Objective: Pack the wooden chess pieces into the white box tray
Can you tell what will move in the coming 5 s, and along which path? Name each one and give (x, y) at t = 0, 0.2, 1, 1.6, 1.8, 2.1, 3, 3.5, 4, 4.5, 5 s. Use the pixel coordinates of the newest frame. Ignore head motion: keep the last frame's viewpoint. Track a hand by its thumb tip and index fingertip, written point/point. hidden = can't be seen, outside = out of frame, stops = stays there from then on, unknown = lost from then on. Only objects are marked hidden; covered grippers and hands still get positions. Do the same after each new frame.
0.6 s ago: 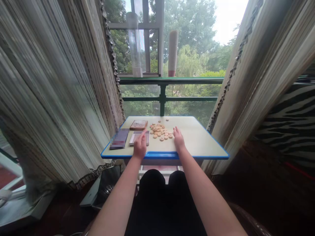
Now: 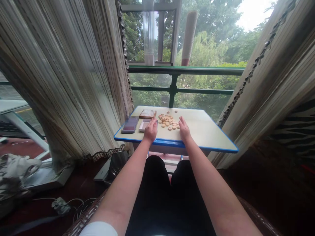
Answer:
white box tray: (146, 125) (146, 125) (146, 125) (151, 126) (153, 131) (157, 133) (165, 137) (168, 135) stops
left hand: (156, 123)/(158, 119) (157, 123)/(159, 120) (158, 123)/(161, 122) (149, 124)/(150, 127) (147, 124)/(149, 125) (152, 123)/(151, 122) (158, 144)/(161, 124) (161, 143)/(165, 123) (168, 126)/(168, 120) (166, 122)/(169, 124) (166, 121)/(168, 124)
right hand: (179, 121)/(179, 116) (178, 122)/(177, 117) (174, 123)/(172, 120) (158, 133)/(157, 131) (160, 136)/(160, 135) (167, 139)/(167, 138) (175, 130)/(170, 124) (177, 125)/(174, 125) (179, 122)/(177, 123) (178, 122)/(174, 121) (180, 121)/(175, 121)

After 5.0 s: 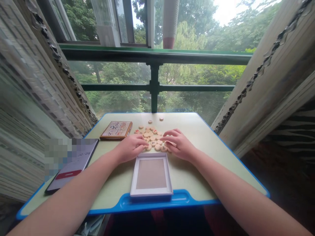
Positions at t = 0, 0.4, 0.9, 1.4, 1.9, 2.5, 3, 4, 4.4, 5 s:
left hand: (143, 145)/(148, 147) (139, 143)/(144, 147) (135, 145)/(143, 147) (133, 144)/(143, 145) (142, 145)/(144, 145) (142, 146)/(146, 145) (143, 143)/(146, 143) (143, 146)/(142, 147) (141, 145)/(142, 146) (143, 148)/(143, 146)
right hand: (167, 142)/(158, 141) (163, 142)/(157, 145) (160, 144)/(159, 144) (157, 146)/(158, 143) (158, 142)/(158, 141) (159, 139)/(161, 144) (160, 135)/(161, 139) (161, 141)/(160, 144) (159, 145)/(156, 145) (154, 152)/(153, 152)

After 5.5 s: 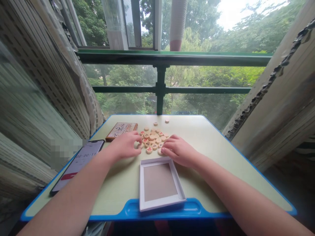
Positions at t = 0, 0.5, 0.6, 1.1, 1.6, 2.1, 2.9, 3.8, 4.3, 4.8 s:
left hand: (139, 148)/(141, 145) (146, 146)/(145, 147) (146, 144)/(146, 146) (145, 143)/(148, 145) (144, 139)/(146, 141) (142, 137)/(146, 137) (134, 140)/(141, 141) (147, 147)/(153, 153) (148, 146)/(153, 153) (148, 145)/(153, 151)
right hand: (162, 149)/(164, 154) (161, 151)/(161, 155) (161, 150)/(162, 154) (162, 155)/(159, 155) (162, 155)/(161, 158) (160, 156)/(155, 155) (160, 154)/(156, 157) (159, 156)/(154, 155) (159, 157)/(155, 159) (160, 151)/(155, 154)

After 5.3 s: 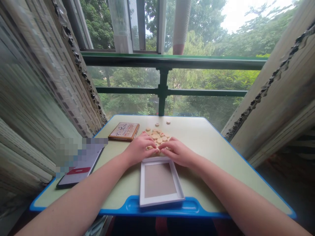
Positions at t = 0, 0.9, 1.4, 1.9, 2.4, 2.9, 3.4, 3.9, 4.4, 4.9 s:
left hand: (158, 150)/(157, 150) (156, 151)/(159, 153) (156, 150)/(160, 151) (151, 141)/(156, 141) (153, 140)/(156, 140) (159, 139)/(158, 143) (149, 140)/(150, 144) (151, 146)/(147, 146) (148, 145)/(149, 145) (151, 144)/(147, 148)
right hand: (162, 150)/(158, 151) (162, 151)/(160, 153) (163, 150)/(162, 153) (163, 147)/(160, 145) (162, 146)/(163, 146) (166, 144)/(166, 146) (165, 144)/(165, 144) (164, 142)/(160, 142) (166, 144)/(161, 145) (164, 140)/(163, 141)

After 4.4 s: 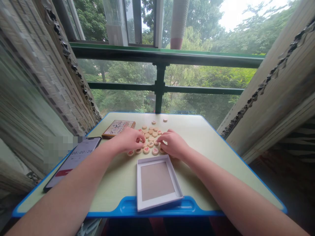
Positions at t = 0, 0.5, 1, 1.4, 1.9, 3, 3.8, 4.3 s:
left hand: (144, 144)/(145, 143) (147, 143)/(143, 147) (148, 138)/(140, 146) (146, 137)/(139, 145) (148, 140)/(151, 143) (146, 136)/(148, 139) (150, 133)/(150, 135) (145, 134)/(149, 137)
right hand: (162, 142)/(157, 143) (160, 138)/(160, 139) (161, 137)/(160, 137) (164, 134)/(161, 136) (163, 135)/(162, 136) (153, 141)/(154, 143) (159, 143)/(153, 141) (158, 142)/(154, 141)

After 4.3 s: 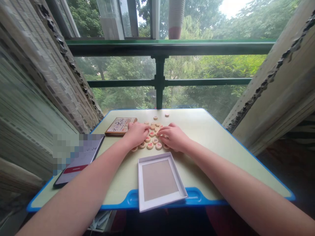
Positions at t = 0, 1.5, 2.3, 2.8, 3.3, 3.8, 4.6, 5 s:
white box tray: (160, 180) (160, 180) (164, 162) stops
left hand: (148, 130)/(151, 133) (149, 138)/(145, 140) (155, 135)/(154, 140) (152, 133)/(153, 135) (152, 128)/(155, 129) (148, 129)/(153, 130) (146, 129)/(151, 130) (144, 129)/(149, 132)
right hand: (161, 137)/(157, 136) (164, 151)/(163, 147) (166, 143)/(161, 144) (159, 135)/(156, 131) (158, 132)/(157, 132) (155, 130)/(153, 128) (157, 132)/(153, 131) (153, 129)/(152, 128)

